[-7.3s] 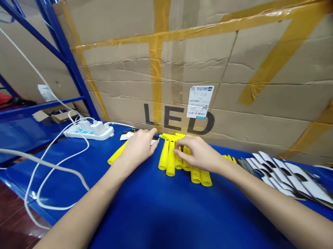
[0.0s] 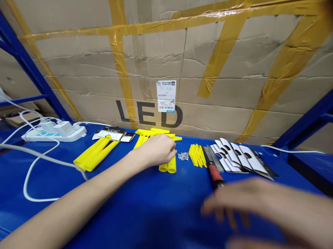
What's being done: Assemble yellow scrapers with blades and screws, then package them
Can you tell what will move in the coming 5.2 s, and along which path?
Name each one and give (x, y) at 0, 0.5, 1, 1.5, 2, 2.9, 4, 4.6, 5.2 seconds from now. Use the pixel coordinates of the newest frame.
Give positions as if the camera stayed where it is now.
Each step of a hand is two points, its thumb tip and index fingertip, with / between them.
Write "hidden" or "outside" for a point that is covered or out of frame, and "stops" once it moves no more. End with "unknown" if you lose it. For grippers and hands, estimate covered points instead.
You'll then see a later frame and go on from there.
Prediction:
yellow scraper handle: hidden hidden (194, 145) (194, 146) (184, 144) (175, 153) (168, 144) (171, 143) (172, 146)
metal scraper blade: hidden hidden hidden hidden hidden hidden (207, 144) (198, 150) (197, 149)
left hand: (174, 150)/(169, 153) (181, 144)/(171, 144) (205, 148)/(192, 147) (199, 151)/(190, 147) (190, 149)/(180, 144) (180, 158)/(170, 154) (172, 148)/(175, 143) (174, 147)/(180, 140) (195, 154)/(178, 152)

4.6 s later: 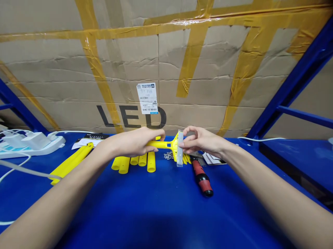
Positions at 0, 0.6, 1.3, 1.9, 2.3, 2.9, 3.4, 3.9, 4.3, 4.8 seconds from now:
metal scraper blade: (180, 149) (178, 148) (170, 142) (171, 144) (174, 147) (170, 145) (169, 147) stops
yellow blade clamp plate: hidden hidden hidden hidden hidden hidden hidden (188, 148) (194, 131) (177, 141)
left hand: (157, 149)/(163, 140) (176, 152)/(162, 153) (171, 144)/(147, 147) (173, 146)/(149, 148) (175, 150)/(151, 151) (171, 146)/(147, 148) (170, 149)/(147, 148) stops
right hand: (178, 145)/(183, 135) (175, 148)/(180, 137) (192, 154)/(191, 148) (194, 145)/(195, 141) (180, 142)/(177, 138) (176, 136)/(176, 137) (186, 153)/(185, 147) (188, 147)/(187, 147) (187, 132)/(198, 131) (175, 144)/(177, 128)

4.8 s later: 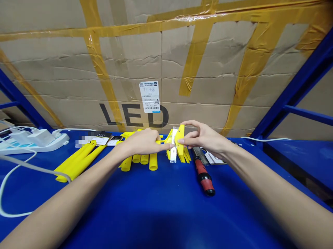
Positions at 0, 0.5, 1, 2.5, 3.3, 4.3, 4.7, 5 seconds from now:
yellow scraper handle: (152, 143) (155, 143) (154, 143) (141, 145) stops
metal scraper blade: (174, 147) (177, 145) (179, 144) (164, 150) (168, 155) (164, 150) stops
yellow blade clamp plate: (180, 140) (176, 143) (175, 144) (161, 149) (164, 152) (160, 149) stops
left hand: (175, 147)/(152, 145) (171, 149)/(156, 150) (172, 145)/(157, 149) (160, 150)/(147, 152) (164, 152)/(149, 155) (161, 149)/(144, 152) (161, 151)/(145, 153) (162, 152)/(148, 154)
right hand: (177, 142)/(179, 126) (173, 146)/(172, 132) (174, 144)/(172, 143) (180, 155)/(175, 155) (174, 148)/(169, 149) (180, 154)/(177, 157) (179, 156)/(176, 158) (178, 153)/(176, 153)

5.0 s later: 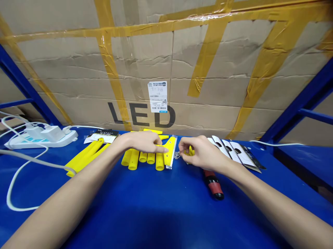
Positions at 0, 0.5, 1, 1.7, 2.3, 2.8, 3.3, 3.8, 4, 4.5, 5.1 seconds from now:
yellow scraper handle: (148, 145) (151, 143) (151, 142) (163, 149) (165, 147) (150, 148) (148, 148) (147, 150) (148, 150) (148, 151) (149, 152)
metal scraper blade: (172, 152) (177, 144) (178, 145) (190, 147) (190, 146) (177, 132) (175, 130) (174, 130) (173, 129) (174, 129) (176, 131)
yellow blade clamp plate: (169, 151) (173, 146) (174, 144) (186, 147) (184, 146) hidden hidden hidden hidden hidden hidden
left hand: (170, 153)/(155, 154) (172, 147)/(156, 150) (174, 148)/(156, 150) (171, 156)/(182, 150) (161, 153)/(183, 152) (162, 140)/(167, 134) (160, 140)/(166, 132) (162, 142)/(165, 134) (161, 141)/(165, 134) (163, 141)/(166, 134) (165, 143)/(169, 134)
right hand: (185, 154)/(183, 154) (177, 150)/(176, 156) (184, 135)/(185, 137) (183, 148)/(186, 145) (184, 141)/(185, 144) (193, 163)/(191, 166) (187, 160)/(190, 166) (179, 143)/(177, 145) (180, 142)/(177, 144) (180, 141)/(179, 143) (181, 140)/(181, 134)

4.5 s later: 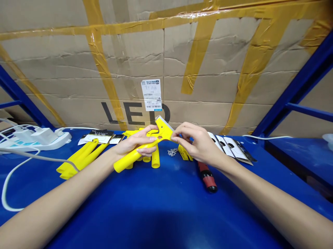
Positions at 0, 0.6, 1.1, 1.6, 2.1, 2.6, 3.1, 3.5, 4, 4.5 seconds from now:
right hand: (174, 137)/(173, 140) (175, 137)/(175, 131) (177, 148)/(178, 151) (176, 157)/(174, 158) (184, 162)/(182, 165) (183, 161)/(181, 163) (181, 156)/(175, 157) (180, 157)/(177, 159) (170, 161)/(178, 161) (181, 155)/(181, 158)

